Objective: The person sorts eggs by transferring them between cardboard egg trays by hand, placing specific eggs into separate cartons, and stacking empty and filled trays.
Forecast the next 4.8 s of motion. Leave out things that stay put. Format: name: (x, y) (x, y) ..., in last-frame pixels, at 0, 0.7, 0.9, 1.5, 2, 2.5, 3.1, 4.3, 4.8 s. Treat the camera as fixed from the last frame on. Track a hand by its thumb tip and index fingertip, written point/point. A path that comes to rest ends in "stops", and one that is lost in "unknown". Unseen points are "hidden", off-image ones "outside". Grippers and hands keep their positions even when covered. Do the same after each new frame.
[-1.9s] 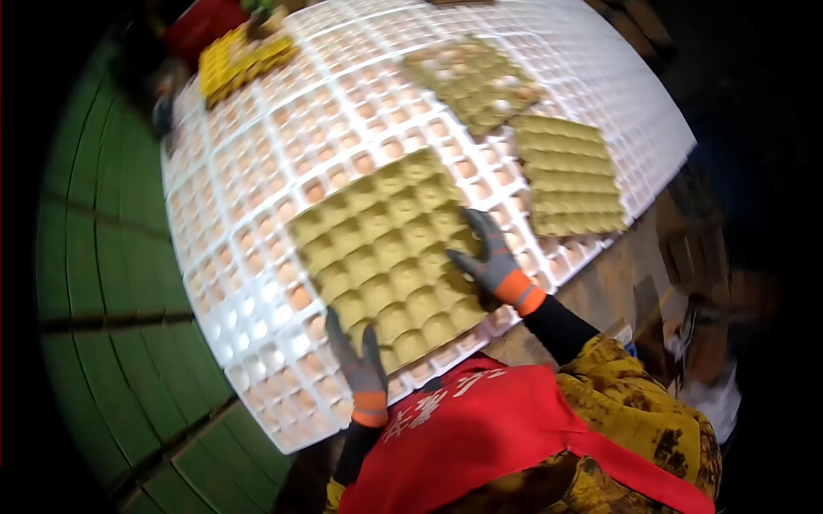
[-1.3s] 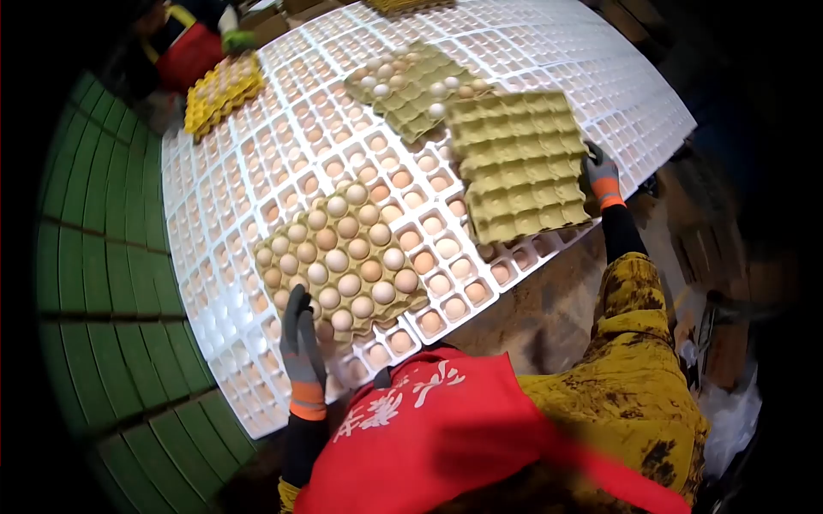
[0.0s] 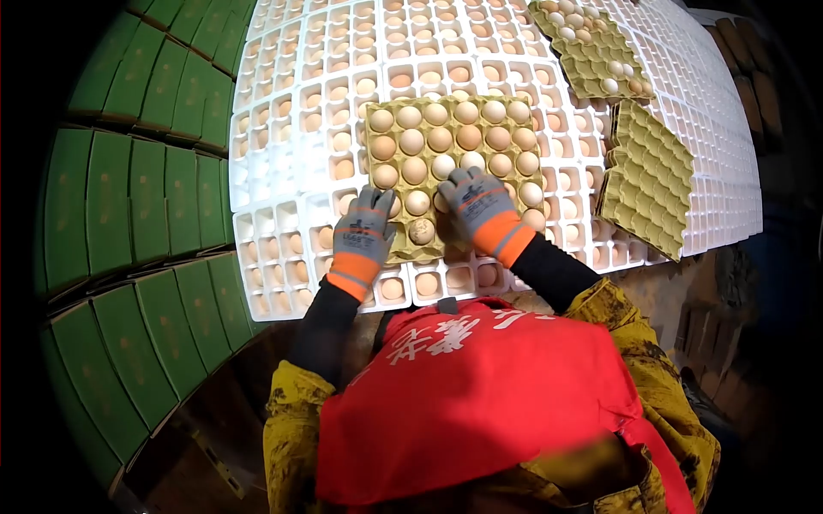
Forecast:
handful of pale eggs: (457, 167) (411, 169) (436, 156) (284, 144) (286, 165) hidden hidden hidden hidden
handful of eggs: (388, 195) (366, 171) (356, 177) (247, 168) (250, 184) hidden hidden hidden hidden
handful of brown eggs: hidden hidden hidden hidden hidden (420, 137) (453, 138) (323, 194) (255, 185)
handful of eggs: hidden hidden hidden hidden hidden (380, 142) (409, 122) (266, 219) (235, 241)
left hand: (392, 225)/(387, 200) (382, 196)/(377, 163) (386, 192)/(378, 163) (261, 170)/(253, 156) (261, 188)/(255, 171) (375, 169)/(371, 138) (414, 155)/(411, 127) (287, 225)/(266, 208) (258, 224)/(239, 210)
right hand: (457, 209)/(454, 192) (418, 203)/(411, 193) (434, 167)/(424, 142) (272, 153)/(270, 148) (290, 179)/(275, 165) (413, 188)/(402, 161) (444, 174)/(448, 159) (327, 203)/(319, 173) (247, 197)/(240, 184)

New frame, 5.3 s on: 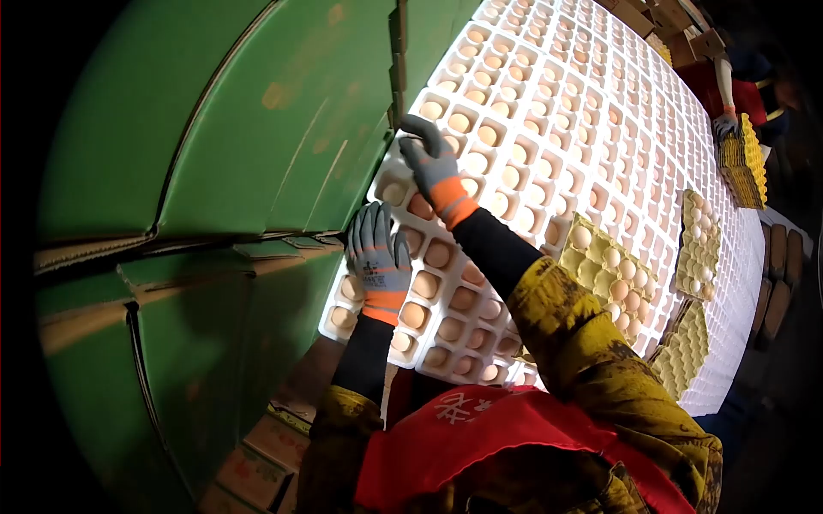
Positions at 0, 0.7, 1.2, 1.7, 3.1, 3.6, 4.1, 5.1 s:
cardboard tray of brown eggs: (604, 283) (604, 283) (595, 310) (616, 314) (678, 317) hidden hidden (662, 430)
cardboard tray of white and brown eggs: (700, 244) (700, 244) (700, 244) (700, 244) (707, 261) (682, 334) (615, 323) (700, 379)
speckled dirty egg: (557, 348) (557, 348) (557, 348) (634, 366) hidden (698, 335) (655, 338) hidden
left hand: (400, 230)/(384, 202) (522, 295)/(517, 268) (552, 331)/(540, 310) (588, 328)/(587, 300) (697, 270)/(705, 258) (686, 356)/(682, 330) (592, 328)/(588, 298) (709, 376)/(712, 352)
right hand: (400, 149)/(398, 126) (654, 353)/(661, 339) (613, 382)/(633, 361) (643, 381)/(640, 360) (725, 272)/(720, 268) (702, 346)/(697, 323) (654, 345)/(651, 325) (713, 406)/(710, 392)

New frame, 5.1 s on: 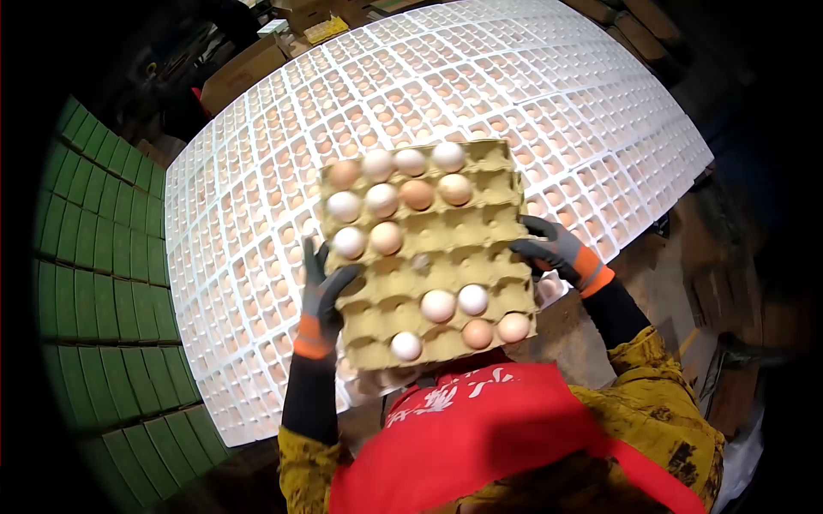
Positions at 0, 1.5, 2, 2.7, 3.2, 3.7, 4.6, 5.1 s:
cardboard tray of white and brown eggs: (427, 254) (422, 475) (456, 413) (448, 407) stops
tan egg: (454, 190) (454, 190) (454, 190) (454, 190) (454, 190) (430, 402) (469, 377) hidden
left hand: (345, 275)/(337, 245) outside/(396, 513) (444, 450)/(430, 445) (447, 443)/(439, 442) (449, 434)/(444, 430) (423, 426)/(411, 424) (465, 390)/(464, 385) (460, 379)/(458, 372)
right hand: (508, 244)/(502, 228) (424, 472)/(407, 463) (453, 400)/(447, 397) (435, 410)/(426, 408) (440, 404)/(433, 400) (434, 400)/(424, 399) (474, 380)/(465, 368) (503, 282)/(494, 271)

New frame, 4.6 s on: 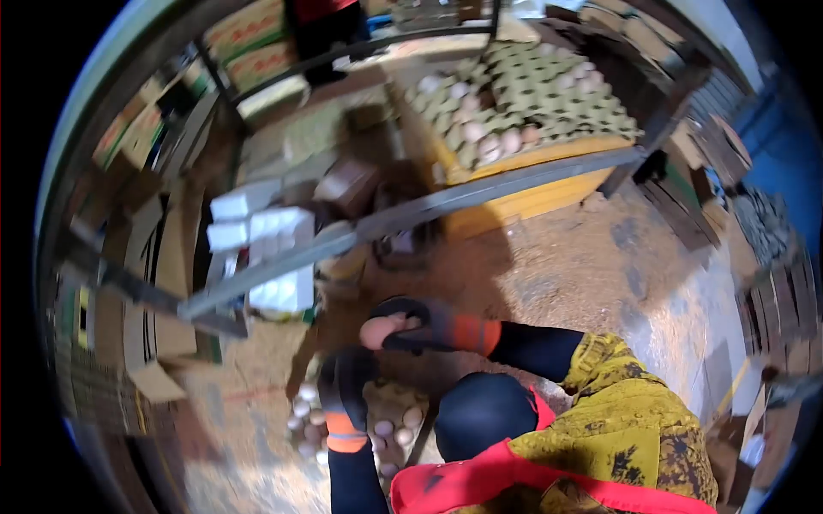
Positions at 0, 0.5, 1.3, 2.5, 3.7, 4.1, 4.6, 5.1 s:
cardboard tray of white and brown eggs: (373, 421) (373, 421) (363, 414) (461, 332) (501, 329) stops
cardboard tray with seven eggs: (553, 87) (553, 87) hidden hidden (598, 93) (500, 254) (391, 382) (389, 374)
cardboard tray with cracked eggs: hidden hidden hidden hidden hidden (566, 106) (546, 95) (533, 88)
left hand: (362, 363)/(366, 355) (363, 342)/(367, 330) (285, 425)/(283, 418) (437, 377)/(415, 373) (475, 166)/(482, 149) (419, 336)/(414, 313) (384, 447)/(372, 437) (358, 439)/(349, 428)
right hand: (389, 342)/(376, 308) (489, 118)/(471, 97) (413, 96)/(408, 81) (498, 307)/(496, 289) (617, 130)/(621, 119) (555, 298)/(543, 282) (440, 316)/(421, 292) (560, 113)/(564, 90)

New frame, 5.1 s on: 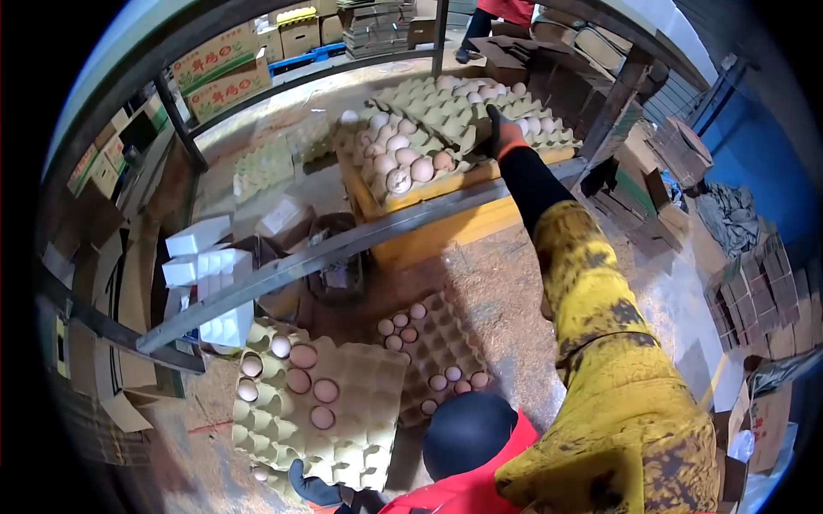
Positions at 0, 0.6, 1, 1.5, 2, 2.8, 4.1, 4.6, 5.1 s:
cardboard tray with seven eggs: (319, 409) (251, 384) (255, 355) (269, 347) (269, 348) (321, 406) (296, 284) stops
cardboard tray with cracked eggs: (450, 109) (471, 140) (496, 150) (532, 173) (550, 321) (522, 325) stops
pair of brown eggs: (471, 383) (471, 383) (471, 383) (471, 383) (471, 383) (471, 383) (461, 384) (520, 325) (520, 324)
white egg: (430, 407) (430, 407) (430, 407) (430, 407) (430, 407) hidden (427, 405) (430, 401) (491, 329)
left hand: (300, 470)/(291, 460) (271, 453)/(236, 444) (261, 427)/(239, 412) (279, 419)/(249, 403) (276, 430)/(243, 409) (287, 451)/(295, 438) (429, 404)/(427, 387) (438, 400)/(429, 390) (485, 343)/(481, 326)
right hand: (483, 132)/(487, 107) (494, 123)/(497, 114) (548, 172)/(544, 151) (598, 220)/(595, 195) (591, 347)/(587, 328) (473, 388)/(465, 372) (461, 393)/(458, 377) (519, 329)/(527, 317) (521, 344)/(524, 330)

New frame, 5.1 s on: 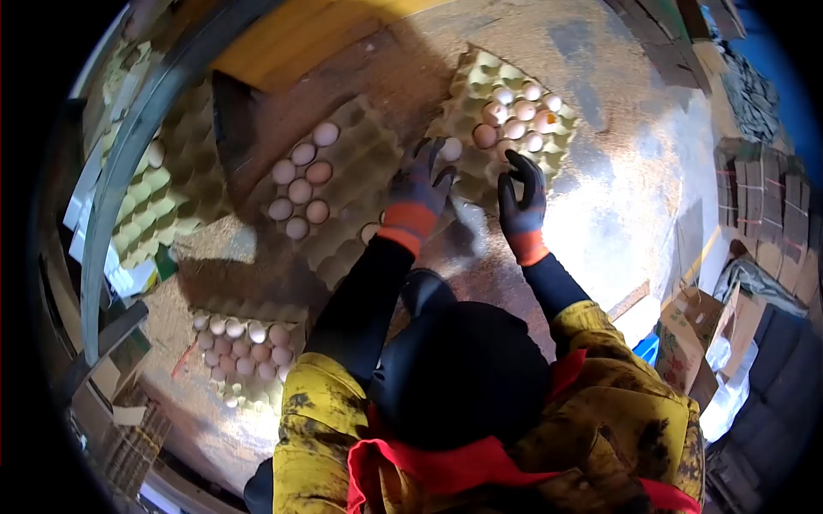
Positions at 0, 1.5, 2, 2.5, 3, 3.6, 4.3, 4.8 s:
pair of pale eggs: hidden (406, 224) (491, 165) hidden hidden hidden hidden hidden
pinkish egg: (316, 211) (300, 191) (434, 176) (443, 171) (437, 174) hidden hidden hidden
two white eggs: (288, 218) (288, 218) (288, 218) (288, 218) (287, 219) (281, 212) (447, 183) (466, 202)
brown and white egg pair: (321, 153) (321, 153) (321, 153) (321, 153) (321, 150) (332, 129) (525, 181) (527, 174)
left hand: (441, 177)/(431, 149) (305, 198)/(293, 175) (437, 196)/(421, 165) (418, 182)/(414, 164) (308, 231)/(292, 217) (291, 218)/(276, 211) (445, 204)/(434, 176) (468, 212)/(456, 176)
right hand: (500, 179)/(504, 157) (412, 237)/(414, 214) (503, 168)/(508, 158) (457, 155)/(471, 124) (316, 187)/(296, 174) (327, 143)/(319, 116) (535, 169)/(542, 151) (475, 218)/(475, 194)

